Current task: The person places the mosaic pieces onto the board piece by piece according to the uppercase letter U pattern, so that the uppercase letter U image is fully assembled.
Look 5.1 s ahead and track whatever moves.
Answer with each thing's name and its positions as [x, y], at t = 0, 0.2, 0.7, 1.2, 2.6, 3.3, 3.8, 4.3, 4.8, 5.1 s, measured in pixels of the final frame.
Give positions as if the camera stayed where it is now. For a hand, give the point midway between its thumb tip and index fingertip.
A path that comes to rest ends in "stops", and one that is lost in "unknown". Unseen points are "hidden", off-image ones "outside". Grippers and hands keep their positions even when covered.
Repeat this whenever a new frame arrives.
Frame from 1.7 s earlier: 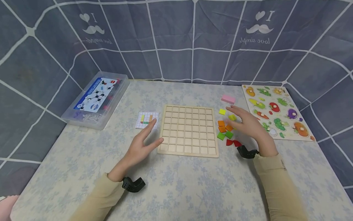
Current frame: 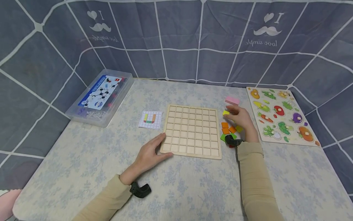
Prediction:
yellow square tile: [226, 113] [226, 113] [226, 114] [222, 108] [178, 114] stops
right hand: [224, 111] [224, 112] [224, 113] [219, 108] [175, 113] [194, 105] [223, 101] [232, 107] [234, 111] [234, 113]

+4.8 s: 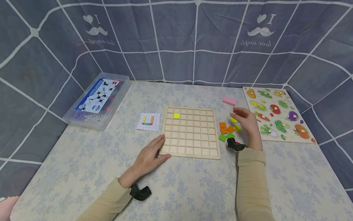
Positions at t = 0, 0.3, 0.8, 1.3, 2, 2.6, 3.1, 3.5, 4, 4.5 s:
yellow square tile: [234, 120] [234, 120] [233, 120] [234, 119] [220, 114] [181, 119] [176, 121] stops
right hand: [231, 111] [231, 112] [231, 114] [232, 117] [217, 112] [177, 117] [173, 118] [174, 118] [200, 111] [226, 109]

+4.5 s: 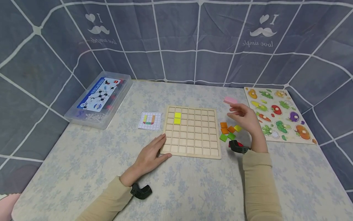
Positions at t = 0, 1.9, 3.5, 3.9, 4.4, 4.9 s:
yellow square tile: [238, 128] [237, 127] [238, 127] [238, 127] [233, 121] [207, 117]
right hand: [228, 109] [236, 125] [235, 127] [236, 127] [230, 121] [204, 117]

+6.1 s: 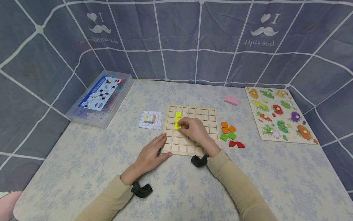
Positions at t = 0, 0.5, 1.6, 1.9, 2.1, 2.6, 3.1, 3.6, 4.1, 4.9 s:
right hand: [176, 127] [176, 128] [205, 123] [219, 121] [224, 123] [229, 137] [230, 143] [231, 144] stops

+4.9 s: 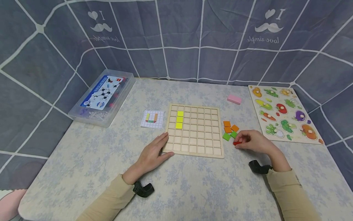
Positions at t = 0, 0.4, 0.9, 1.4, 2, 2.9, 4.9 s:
red quarter-circle tile: [236, 143] [230, 137] [202, 130] [181, 129] [179, 131] stops
right hand: [234, 145] [228, 139] [201, 130] [181, 127] [178, 130] [178, 131] [219, 130]

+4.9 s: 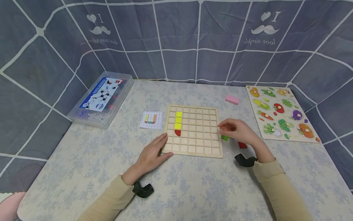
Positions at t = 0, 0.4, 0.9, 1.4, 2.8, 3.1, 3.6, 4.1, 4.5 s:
green square tile: [225, 138] [225, 138] [225, 135] [225, 136] [225, 136] [225, 137] [226, 136] [216, 132] [201, 131]
right hand: [217, 130] [221, 133] [222, 136] [223, 138] [224, 138] [225, 138] [225, 138] [214, 134] [199, 133]

